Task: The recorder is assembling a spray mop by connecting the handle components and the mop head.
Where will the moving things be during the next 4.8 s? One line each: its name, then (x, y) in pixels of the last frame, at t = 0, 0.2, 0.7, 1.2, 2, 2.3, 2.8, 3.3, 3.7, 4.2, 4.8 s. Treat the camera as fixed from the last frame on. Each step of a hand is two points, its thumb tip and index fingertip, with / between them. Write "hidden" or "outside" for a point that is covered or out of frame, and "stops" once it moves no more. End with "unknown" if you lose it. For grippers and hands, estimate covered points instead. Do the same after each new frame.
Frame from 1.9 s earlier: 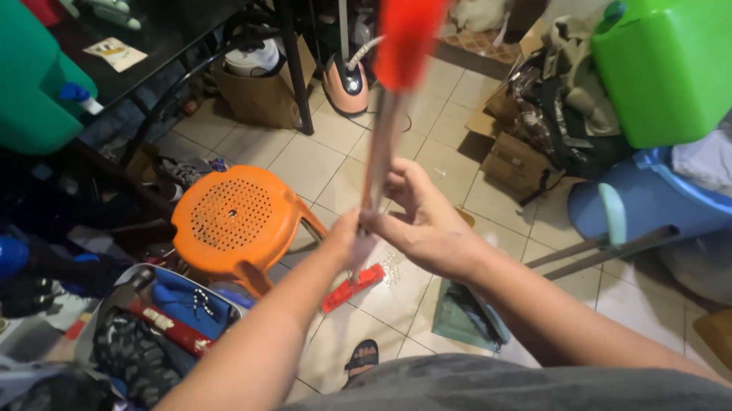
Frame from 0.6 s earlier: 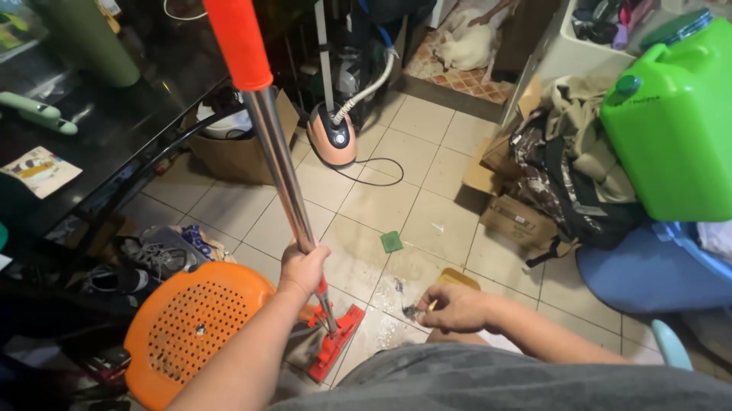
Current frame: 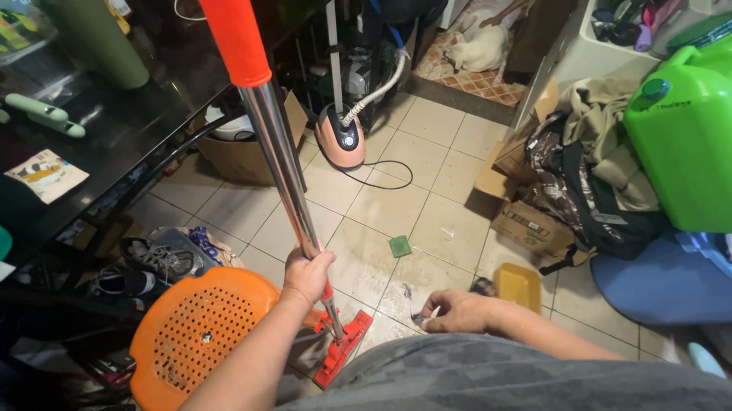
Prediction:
red mop with steel pole: (291, 194) (295, 188) (306, 193) (380, 139) (286, 152) (257, 152) (222, 173) (259, 118) (380, 52) (447, 188) (534, 185)
left hand: (332, 254)/(324, 252) (335, 250)/(328, 250) (345, 220)/(337, 232) (403, 151)/(391, 157) (325, 171)/(321, 184) (305, 174)/(301, 185) (273, 184)/(271, 195) (283, 120)/(277, 128) (390, 86)/(379, 76) (437, 204)/(429, 196) (532, 209)/(522, 203)
right hand: (425, 329)/(426, 318) (426, 326)/(427, 316) (435, 331)/(435, 323) (459, 168)/(451, 150) (437, 237)/(434, 233) (375, 222)/(373, 220) (352, 224)/(350, 223) (358, 194)/(354, 191) outside (452, 170)/(458, 176) (566, 133)/(571, 155)

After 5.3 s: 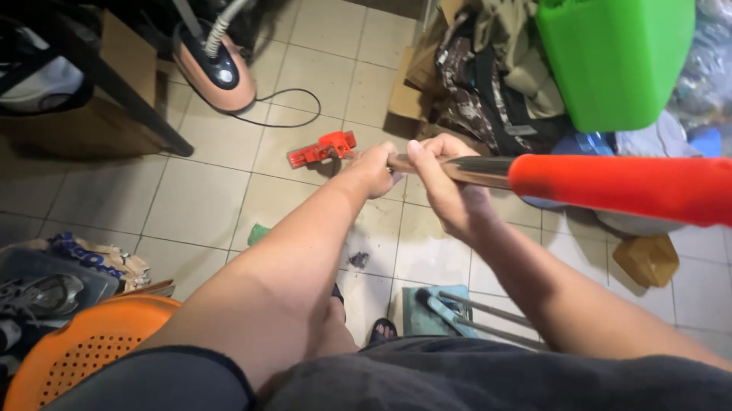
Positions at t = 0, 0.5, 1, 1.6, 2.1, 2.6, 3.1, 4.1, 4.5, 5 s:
red mop with steel pole: (417, 164) (494, 182) (481, 177) (530, 156) (521, 193) (544, 199) (450, 154) (312, 129) (407, 111) (421, 71)
left hand: (404, 175)/(395, 163) (476, 196)/(466, 185) (456, 184)/(453, 170) (505, 176)/(498, 167) (499, 199)/(496, 191) (522, 218)/(510, 211) (435, 164)/(429, 156) (300, 149)/(293, 146) (405, 138)/(396, 131) (417, 100)/(414, 91)
right hand: (418, 150)/(420, 168) (545, 138)/(545, 157) (497, 160)/(493, 170) (599, 108)/(601, 120) (558, 171)/(552, 184) (606, 159)/(605, 179) (475, 130)/(480, 140) (291, 108)/(301, 119) (415, 66)/(416, 88) (438, 24)/(434, 35)

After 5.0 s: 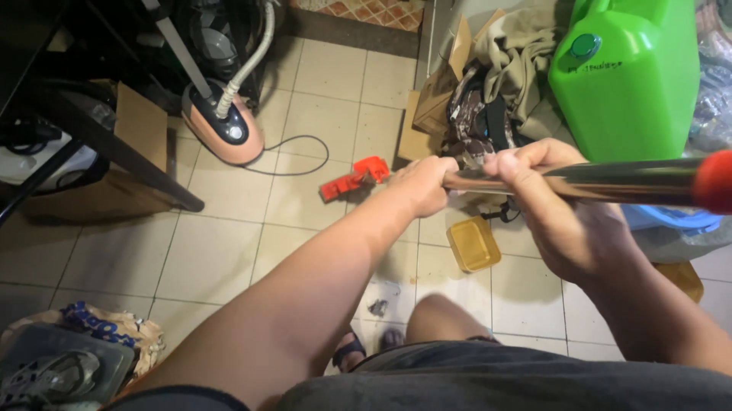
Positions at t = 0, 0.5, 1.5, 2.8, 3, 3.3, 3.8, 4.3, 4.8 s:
red mop with steel pole: (475, 180) (488, 73) outside outside outside outside outside outside outside
left hand: (460, 192)/(455, 181) (469, 113)/(460, 103) (503, 19)/(501, 15) (502, 11)/(492, 3) (501, 14)/(492, 8) (494, 24)/(490, 17) (499, 20)/(493, 14) (496, 24)/(492, 17) (503, 20)/(490, 30)
right hand: (513, 165)/(506, 173) (527, 8)/(525, 22) outside outside outside outside outside outside outside

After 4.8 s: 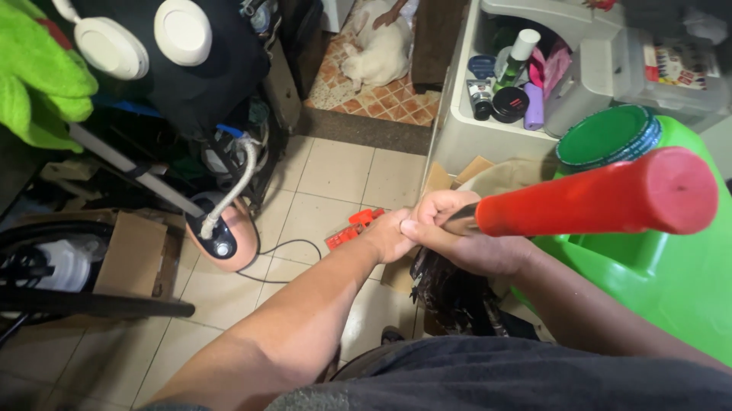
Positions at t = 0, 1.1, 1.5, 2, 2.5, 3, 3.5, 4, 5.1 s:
red mop with steel pole: (455, 221) (443, 222) (448, 222) (451, 216) (455, 213) (455, 213) (464, 212) (470, 209) (444, 191)
left hand: (427, 230)/(421, 228) (415, 235)/(411, 230) (419, 233)/(411, 230) (421, 232)/(418, 227) (423, 232)/(408, 227) (422, 233)/(410, 227) (425, 232)/(416, 228) (428, 229)/(423, 223) (428, 194)/(430, 191)
right hand: (410, 225)/(429, 237) (387, 225)/(403, 239) (395, 226)/(414, 240) (397, 221)/(417, 232) (400, 216)/(422, 228) (402, 214)/(425, 226) (413, 213)/(436, 225) (418, 206)/(439, 219) (407, 173)/(414, 181)

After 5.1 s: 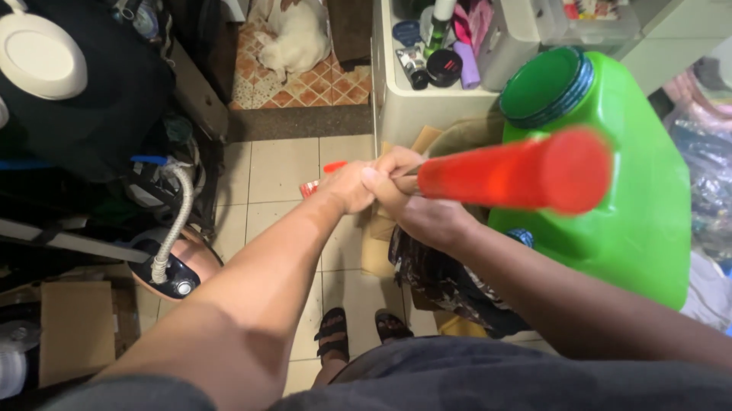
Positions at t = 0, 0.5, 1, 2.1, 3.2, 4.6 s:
red mop with steel pole: (406, 183) (410, 204) (386, 226) (377, 248) (389, 271) (384, 268)
left hand: (389, 186)/(390, 181) (391, 196)/(398, 197) (393, 232)/(403, 218) (354, 284)/(357, 273) (341, 275)/(349, 266) (344, 270)/(340, 248)
right hand: (365, 179)/(375, 187) (374, 208)/(381, 208) (347, 247)/(371, 246) (345, 290)/(370, 273) (357, 300)/(381, 287) (340, 312)/(360, 296)

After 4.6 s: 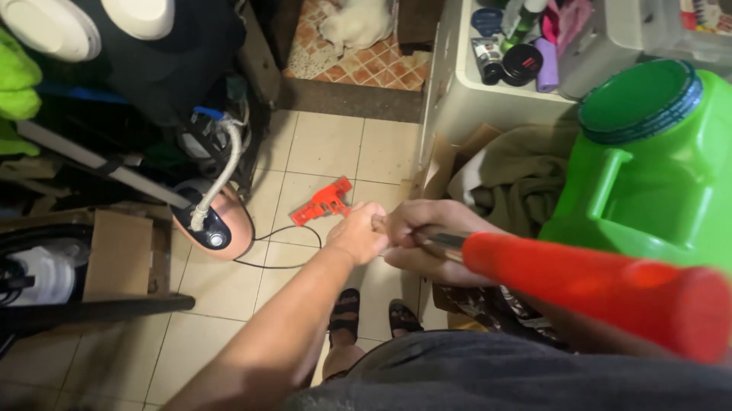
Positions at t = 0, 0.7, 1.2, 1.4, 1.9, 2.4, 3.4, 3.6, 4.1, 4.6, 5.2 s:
red mop with steel pole: (429, 237) (373, 224) (367, 268) (402, 258) (367, 230) (337, 266) (460, 246) (449, 201) (408, 204) (440, 152) (443, 201)
left hand: (384, 237)/(383, 216) (350, 223)/(339, 207) (346, 257)/(328, 233) (365, 258)/(356, 239) (336, 227)/(325, 211) (328, 251)/(308, 229) (413, 258)/(405, 239) (399, 224)/(393, 216) (373, 205)/(364, 203) (405, 183)/(396, 187) (417, 207)/(412, 201)
right hand: (391, 261)/(413, 250) (331, 246)/(345, 245) (328, 290)/(347, 278) (365, 295)/(385, 286) (320, 250)/(334, 250) (292, 290)/(310, 276) (440, 278)/(458, 276) (421, 223)/(431, 228) (384, 205)/(397, 206) (421, 131)/(430, 147) (444, 190)/(462, 202)

